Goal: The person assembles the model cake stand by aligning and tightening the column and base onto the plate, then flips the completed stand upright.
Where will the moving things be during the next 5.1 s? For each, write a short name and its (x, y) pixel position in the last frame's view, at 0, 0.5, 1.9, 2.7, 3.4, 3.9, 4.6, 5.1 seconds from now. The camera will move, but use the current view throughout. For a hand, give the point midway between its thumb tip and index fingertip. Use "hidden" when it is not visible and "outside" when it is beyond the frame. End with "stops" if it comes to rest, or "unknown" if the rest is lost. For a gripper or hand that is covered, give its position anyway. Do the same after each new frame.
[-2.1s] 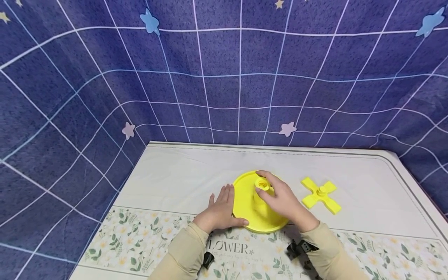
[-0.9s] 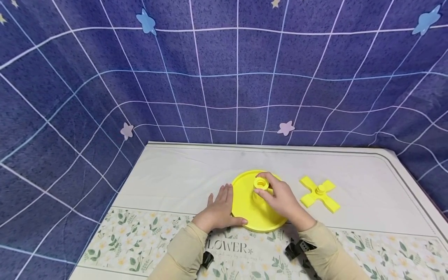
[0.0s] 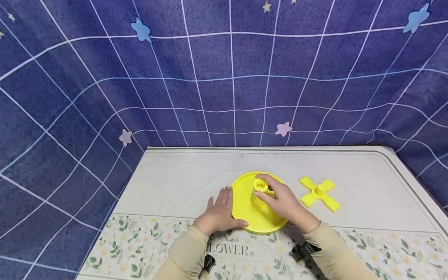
yellow cross-shaped base: (319, 193) (313, 191) (318, 181) (282, 179) (258, 174) (257, 177) (259, 182) (259, 182)
right hand: (252, 184) (306, 179) (321, 179) (281, 172) (250, 183) (241, 195) (262, 164) (272, 173)

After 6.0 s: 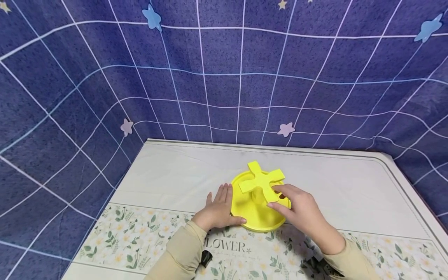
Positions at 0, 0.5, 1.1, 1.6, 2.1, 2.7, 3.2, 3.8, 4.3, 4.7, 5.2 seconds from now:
right hand: (265, 196) (263, 197) (278, 177) (278, 183) (270, 196) (259, 198) (275, 181) (274, 190) (264, 198) (258, 199) (276, 184)

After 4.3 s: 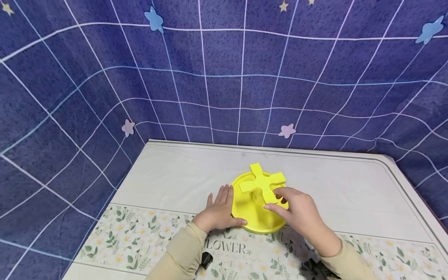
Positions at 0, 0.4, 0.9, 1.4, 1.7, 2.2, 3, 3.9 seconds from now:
right hand: (264, 200) (259, 200) (276, 185) (279, 185) (276, 195) (267, 202) (266, 205) unknown

